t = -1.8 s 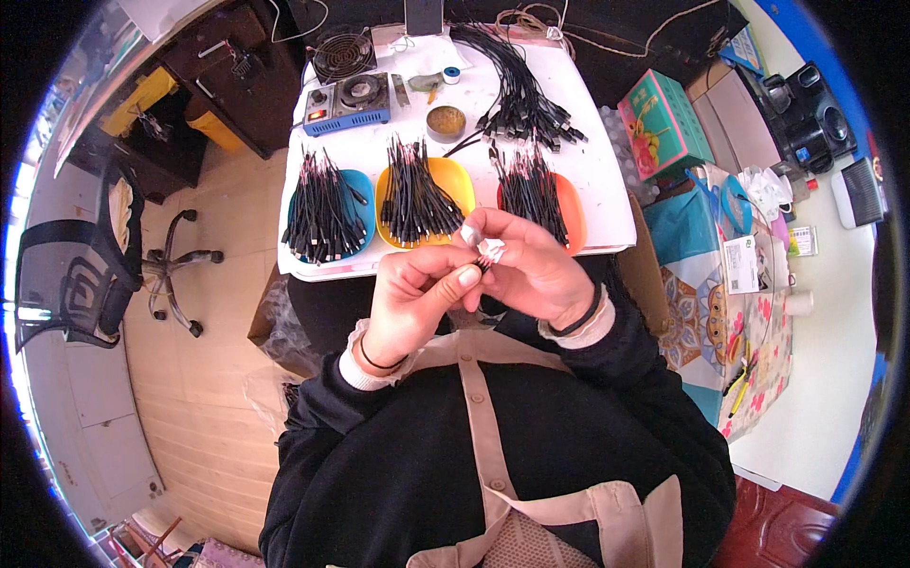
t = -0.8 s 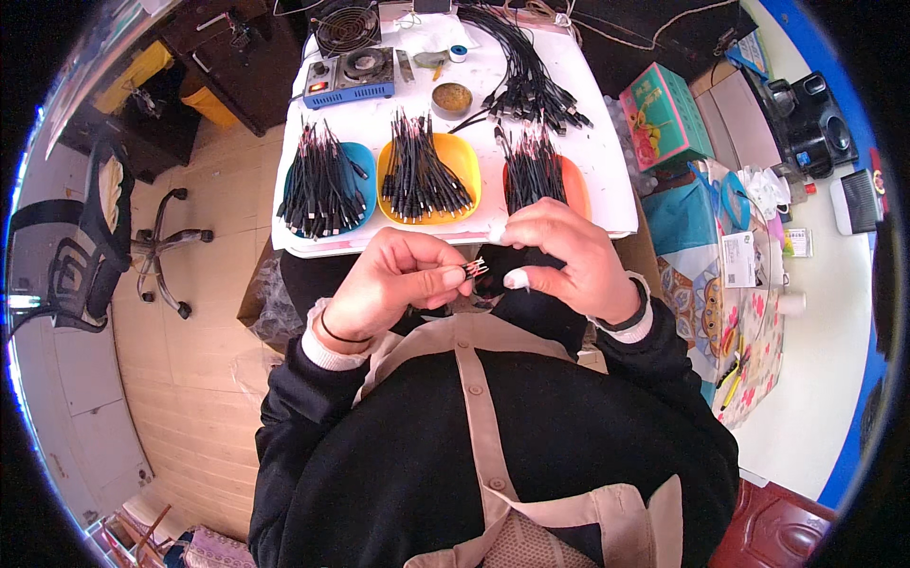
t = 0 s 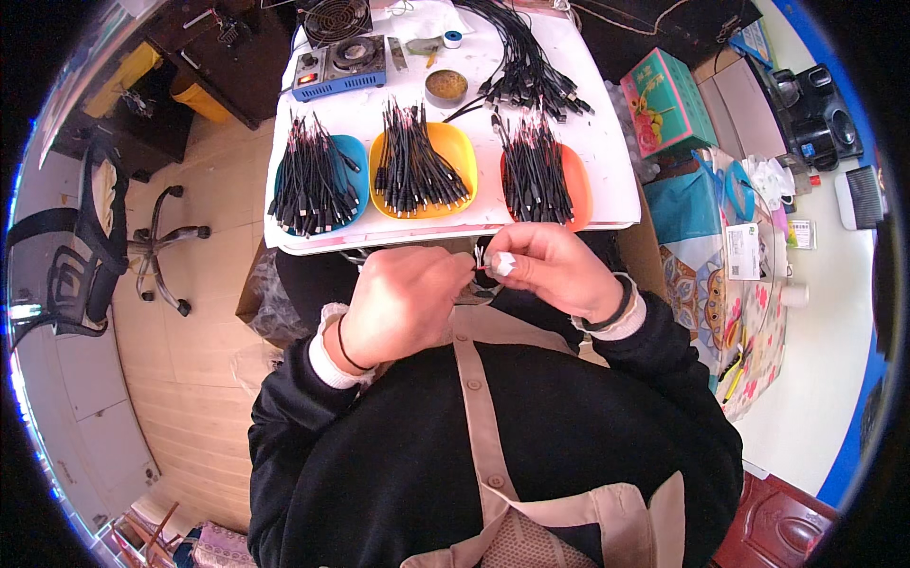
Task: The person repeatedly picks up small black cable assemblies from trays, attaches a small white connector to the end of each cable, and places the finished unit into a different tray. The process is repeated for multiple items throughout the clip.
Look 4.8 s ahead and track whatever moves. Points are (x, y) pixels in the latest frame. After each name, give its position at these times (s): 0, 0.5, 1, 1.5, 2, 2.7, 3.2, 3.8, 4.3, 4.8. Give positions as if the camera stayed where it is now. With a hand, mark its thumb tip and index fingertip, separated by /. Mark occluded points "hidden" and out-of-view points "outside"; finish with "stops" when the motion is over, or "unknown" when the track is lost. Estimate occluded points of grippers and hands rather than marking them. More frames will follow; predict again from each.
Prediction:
black multi-head cable bundle: (476, 264) (479, 266) (475, 274) (472, 291) (471, 305) (471, 292) (476, 296) (483, 305) (474, 292) (404, 191)
left hand: (459, 279)/(468, 264) (450, 292)/(476, 262) (464, 278)/(467, 271) (465, 294)/(473, 294) (457, 304)/(472, 302) (460, 293)/(462, 292) (463, 293)/(468, 288) (474, 309)/(491, 300) (464, 300)/(475, 290) (434, 145)/(437, 140)
right hand: (497, 268)/(487, 270) (492, 264)/(491, 273) (494, 277)/(497, 260) (494, 293)/(496, 281) (508, 303)/(498, 275) (498, 295)/(495, 269) (496, 295)/(487, 299) (500, 308)/(504, 294) (495, 293)/(491, 279) (514, 251)/(500, 238)

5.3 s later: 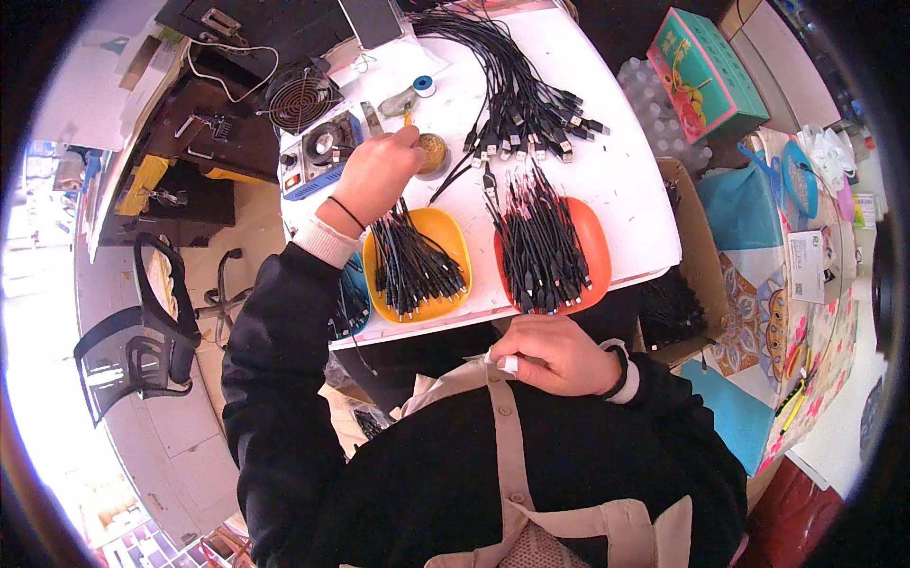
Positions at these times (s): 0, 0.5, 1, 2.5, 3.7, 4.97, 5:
black multi-head cable bundle: (364, 355) (364, 351) (379, 349) (327, 339) hidden hidden hidden
left hand: (408, 166)/(406, 167) (408, 158)/(411, 158) (357, 158)/(357, 152) (319, 224)/(326, 220) (331, 252)/(325, 254) (384, 357)/(389, 345) (385, 361)/(391, 348)
right hand: (507, 366)/(498, 358) (508, 363)/(499, 355) (510, 364)/(501, 356) (476, 354)/(467, 327) (705, 227)/(703, 226) (380, 347)/(376, 332) (382, 350)/(379, 336)

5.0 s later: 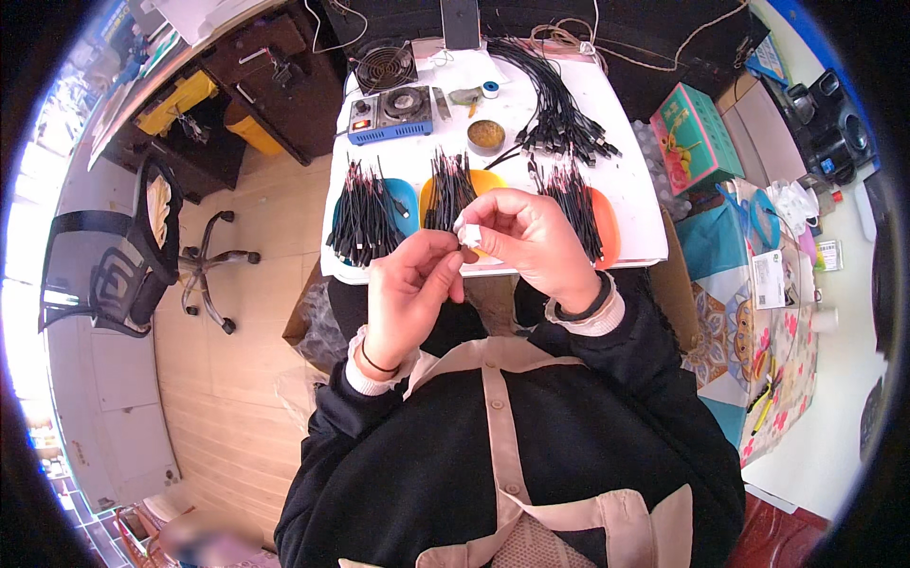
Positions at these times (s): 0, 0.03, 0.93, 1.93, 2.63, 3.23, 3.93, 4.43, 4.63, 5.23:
black multi-head cable bundle: (459, 250) (460, 251) (465, 251) (429, 265) (483, 267) (510, 246) (509, 245) (505, 273) (505, 279) (526, 280)
short black cable: hidden hidden hidden (477, 211) (496, 276) hidden hidden hidden hidden hidden
short black cable: hidden hidden hidden hidden hidden hidden hidden (576, 222) (587, 215) (532, 277)
left hand: (456, 252)/(461, 244) (457, 255)/(463, 247) (455, 256)/(464, 250) (424, 234)/(431, 226) (484, 229)/(491, 218) (494, 247)/(510, 249) (506, 248)/(515, 244) (510, 238)/(517, 238) (508, 237)/(517, 236) (536, 229)/(545, 222)
right hand: (468, 230)/(461, 222) (469, 233)/(464, 225) (478, 237)/(470, 236) (486, 167)/(490, 167) (501, 240)/(504, 234) (522, 233)/(518, 233) (570, 213)/(572, 210) (581, 216)/(588, 218) (587, 208)/(594, 209) (536, 256)/(544, 252)

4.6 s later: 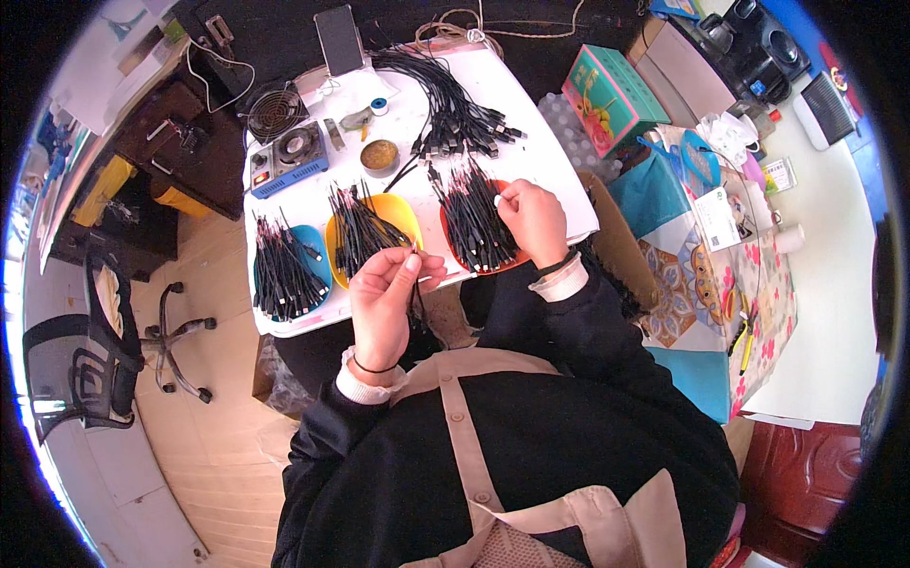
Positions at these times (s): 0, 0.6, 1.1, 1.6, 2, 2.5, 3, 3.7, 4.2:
black multi-head cable bundle: (418, 301) (437, 298) (443, 264) (445, 277) (456, 293) (433, 265) (422, 268) (417, 285) (400, 328)
short black cable: (500, 207) (442, 294) hidden hidden hidden hidden hidden hidden hidden
long black USB cable: hidden hidden hidden hidden hidden (488, 120) (534, 152) (436, 246) (415, 291)
left hand: (411, 259)/(421, 255) (431, 247)/(439, 237) (441, 262)/(451, 261) (435, 278)/(450, 278) (453, 297)/(466, 297) (429, 263)/(439, 267) (422, 216)/(438, 218) (412, 297)/(432, 295) (390, 269)/(405, 256)
right hand: (499, 200)/(507, 200) (442, 271)/(450, 265) (454, 252)/(451, 245) (459, 260)/(452, 255) (456, 278)/(432, 270) (482, 100)/(489, 101) (499, 108)/(501, 114) (455, 255)/(443, 241) (433, 261)/(432, 250)

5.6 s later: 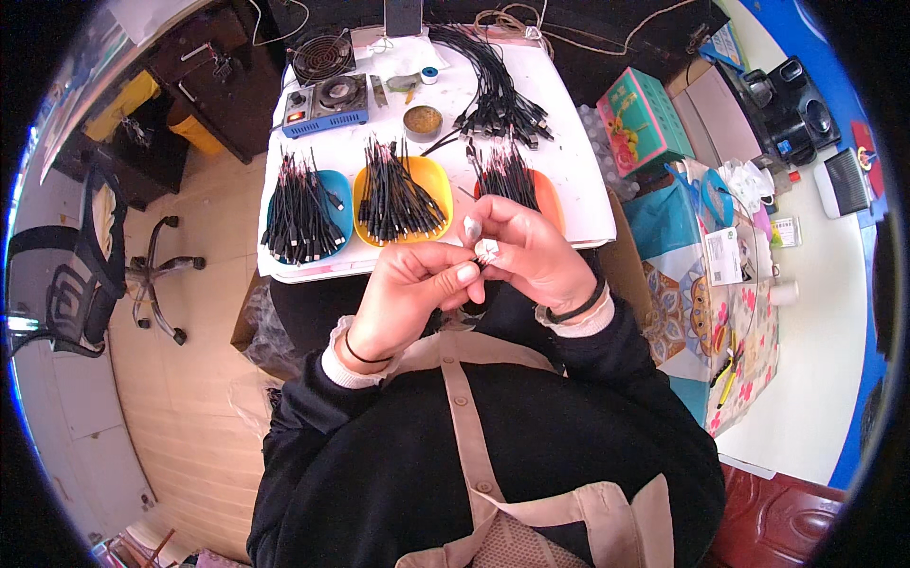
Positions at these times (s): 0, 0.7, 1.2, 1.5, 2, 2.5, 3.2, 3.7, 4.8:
black multi-head cable bundle: (479, 266) (467, 264) (470, 285) (472, 278) (472, 292) (468, 301) (457, 314) (447, 314) (458, 309)
left hand: (470, 266)/(485, 272) (456, 269)/(467, 271) (463, 288)/(473, 295) (459, 289)/(466, 274) (463, 307)/(470, 297) (457, 306)/(462, 303) (449, 316)/(455, 313) (436, 316)/(443, 310) (449, 310)/(455, 307)
right hand: (487, 248)/(473, 232) (526, 205)/(523, 214) (495, 282)/(489, 271) (484, 279)/(486, 277) (497, 295)/(495, 283) (496, 302)/(488, 288) (477, 311)/(471, 298) (482, 318)/(469, 295) (470, 307)/(468, 315)

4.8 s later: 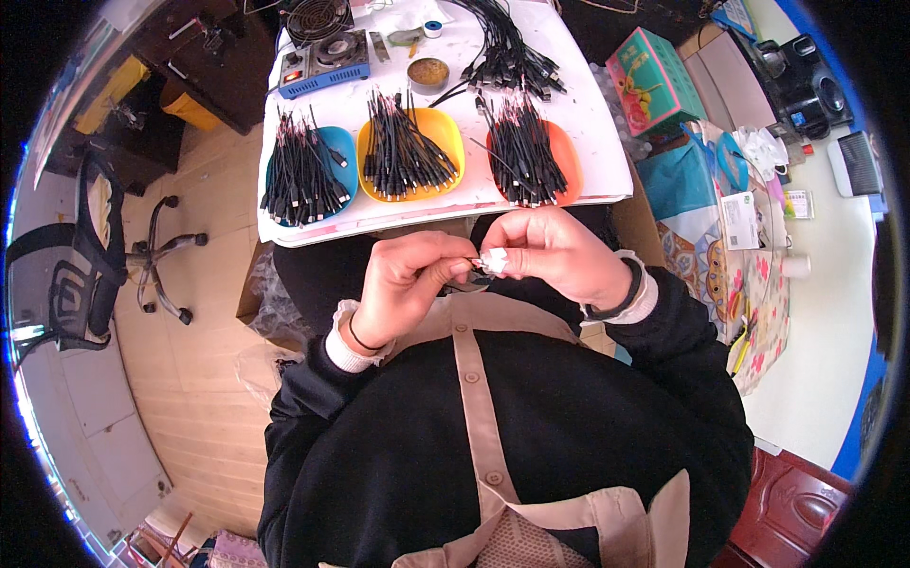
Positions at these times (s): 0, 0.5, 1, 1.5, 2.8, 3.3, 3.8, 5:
black multi-head cable bundle: (475, 264) (481, 287) (483, 251) (434, 188) (352, 231) (330, 255) (314, 256) (755, 238)
left hand: (465, 265)/(471, 262) (467, 278)/(490, 275) (470, 257)/(482, 248) (428, 159)/(440, 156) (383, 69)/(380, 66) (314, 60)/(310, 58) (320, 59)/(314, 59) (361, 180)/(363, 165)
right hand: (488, 261)/(487, 270) (503, 280)/(502, 267) (504, 249)/(500, 233) (505, 183)/(497, 166) (508, 207)/(496, 193) (492, 214)/(480, 206) (494, 213)/(484, 202) (757, 233)/(741, 224)

